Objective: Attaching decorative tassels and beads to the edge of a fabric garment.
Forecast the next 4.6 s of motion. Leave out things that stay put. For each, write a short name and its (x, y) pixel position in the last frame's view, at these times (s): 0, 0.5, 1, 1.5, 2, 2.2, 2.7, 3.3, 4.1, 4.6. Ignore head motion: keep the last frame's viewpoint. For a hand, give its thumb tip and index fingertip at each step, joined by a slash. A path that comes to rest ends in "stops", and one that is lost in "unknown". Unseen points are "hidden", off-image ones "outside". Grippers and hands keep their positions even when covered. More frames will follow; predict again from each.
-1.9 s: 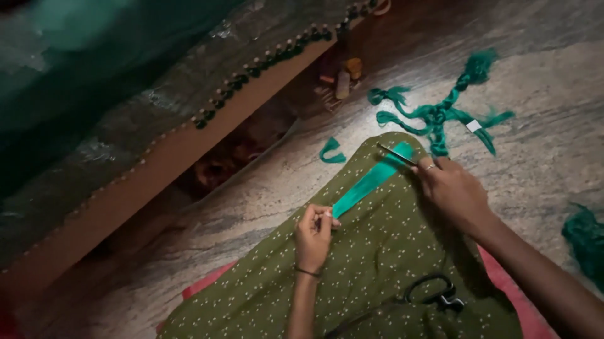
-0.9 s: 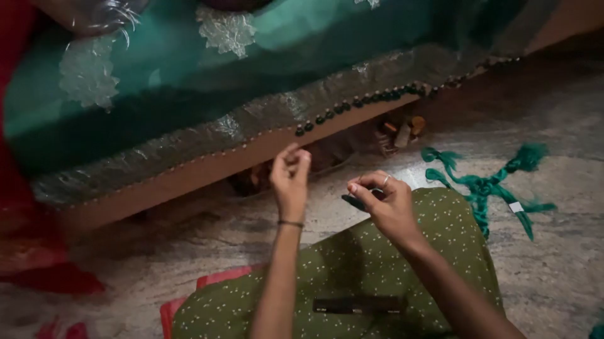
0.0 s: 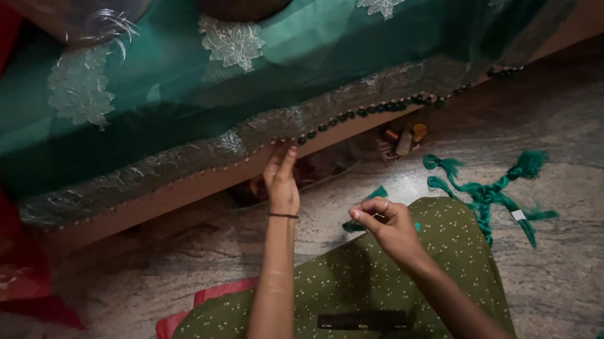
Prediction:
green silk thread bundle: (355, 225) (350, 218) (327, 213) hidden hidden hidden hidden (321, 246) (307, 217) (297, 144)
green saree with silver beaded border: (255, 89) (256, 89) (246, 100) (246, 106) (247, 107) (244, 105) (246, 102) (257, 95) (259, 101) (256, 107)
left hand: (291, 152)/(291, 142) (293, 158)/(294, 156) (302, 193)/(301, 192) (300, 200)/(301, 200) (302, 202)/(303, 202) (302, 202)/(302, 202) (305, 215)/(290, 190) (304, 196)/(309, 193) (298, 194)/(311, 190) (301, 198)/(317, 196)
right hand: (354, 213)/(353, 215) (350, 205)/(347, 205) (314, 186)/(310, 182) (315, 189)/(311, 186) (313, 191)/(309, 187) (309, 198)/(305, 193) (311, 198)/(308, 194) (302, 198)/(297, 187) (291, 144)/(289, 145) outside

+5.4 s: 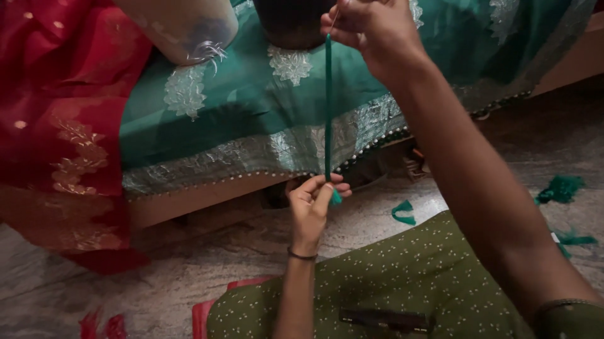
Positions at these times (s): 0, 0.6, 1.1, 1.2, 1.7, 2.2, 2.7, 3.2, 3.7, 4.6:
green silk thread bundle: (328, 122) (348, 232) (327, 216) (330, 228) (335, 205) (329, 190) (337, 196) (331, 205) (336, 187) (346, 202)
left hand: (328, 183)/(339, 177) (324, 191)/(314, 193) (322, 195)/(313, 199) (321, 198)/(313, 203) (317, 196)/(315, 185) (332, 197)/(332, 196) (332, 197)/(331, 195) (326, 191)/(321, 184) (332, 186)/(327, 186) (327, 175)/(342, 177)
right hand: (344, 0)/(342, 4) (381, 307)/(385, 313) (335, 257)/(335, 257) (339, 214)/(337, 216) (335, 195)/(328, 197) (342, 188)/(337, 182) (340, 187)/(341, 188) (336, 187)/(329, 191) (336, 192)/(330, 197) (350, 189)/(333, 201)

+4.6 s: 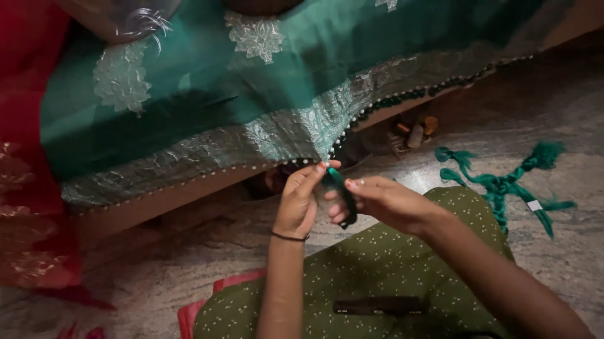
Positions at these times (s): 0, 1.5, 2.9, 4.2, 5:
black comb: (379, 307) (379, 307) (369, 203) hidden (378, 323)
green silk thread bundle: (344, 196) (329, 202) (339, 212) hidden (345, 205)
green saree with silver beaded border: (277, 85) (278, 84) (278, 89) (281, 90) (291, 89)
left hand: (319, 167)/(336, 166) (321, 191)/(322, 180) (317, 177)/(331, 173) (332, 176)/(338, 169) (348, 202)/(356, 203)
right hand: (347, 182)/(329, 196) (328, 178)/(322, 185) (379, 219)/(362, 189) (384, 178)/(370, 177) (366, 197)/(358, 186)

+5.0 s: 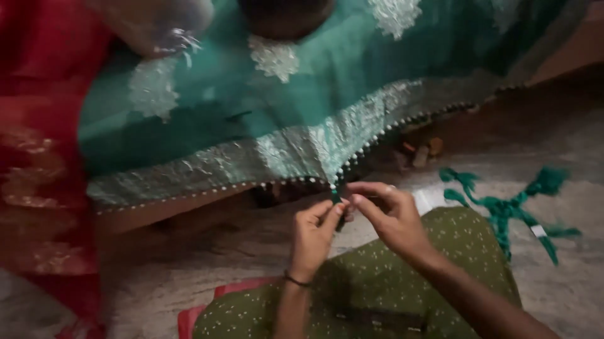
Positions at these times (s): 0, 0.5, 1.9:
green silk thread bundle: (338, 209) (333, 211) (325, 221)
green saree with silver beaded border: (294, 102) (296, 96) (314, 85)
left hand: (341, 206)/(348, 208) (320, 204)/(325, 196) (325, 195)/(330, 197)
right hand: (357, 202)/(351, 193) (336, 207)/(329, 212) (179, 57)/(174, 51)

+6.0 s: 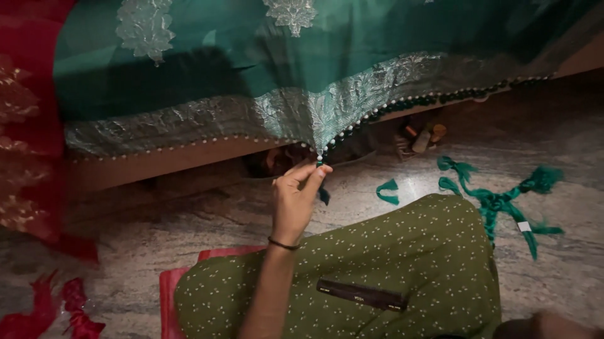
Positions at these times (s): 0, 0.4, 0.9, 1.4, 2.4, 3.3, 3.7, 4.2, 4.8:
green silk thread bundle: (323, 190) (318, 189) (316, 175) hidden hidden (304, 177) (292, 175) (312, 211) (310, 204)
green saree with silver beaded border: (302, 71) (305, 62) (311, 56) (319, 44) (302, 66) (293, 69) (294, 65) (296, 68) (300, 65)
thin silver thread: hidden (328, 168) hidden hidden hidden hidden hidden hidden (311, 170)
left hand: (322, 169)/(325, 167) (320, 172)/(328, 171) (318, 176)/(320, 175) (315, 180)/(307, 176) (307, 178)/(303, 174) (304, 180)/(303, 176) (295, 181)/(297, 179) (307, 183)/(304, 179) (306, 183)/(310, 180)
right hand: (550, 281)/(541, 297) (335, 167)/(334, 166) (343, 161)/(338, 153) (297, 165)/(306, 158) (294, 167)/(294, 159) (332, 191)/(316, 181) (306, 166)/(307, 166) (300, 185)/(307, 175) (319, 182)/(311, 173)

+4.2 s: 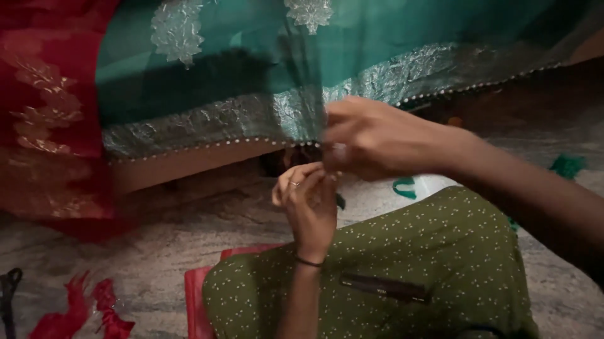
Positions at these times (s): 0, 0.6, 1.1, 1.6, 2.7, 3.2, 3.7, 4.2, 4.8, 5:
green silk thread bundle: (340, 200) (338, 193) (333, 164) (344, 183) (339, 184) (340, 178) (341, 186) (344, 176) (340, 177) (346, 171)
green saree with silver beaded border: (321, 61) (323, 59) (319, 58) (313, 60) (314, 62) (308, 56) (318, 58) (314, 62) (309, 57) (310, 52)
left hand: (335, 172)/(330, 169) (332, 173)/(336, 171) (333, 168)/(334, 169) (339, 164)/(336, 166) (336, 165)/(333, 168) (343, 163)/(336, 163) (346, 169)/(337, 167) (336, 167)/(334, 157) stops
right hand: (330, 172)/(337, 161) (345, 172)/(338, 163) (353, 175)/(347, 167) (369, 162)/(358, 153) (354, 170)/(351, 165) (353, 155)/(349, 155) (351, 158)/(348, 157) (354, 159)/(355, 161) (350, 163)/(349, 156) (350, 164)/(344, 156)

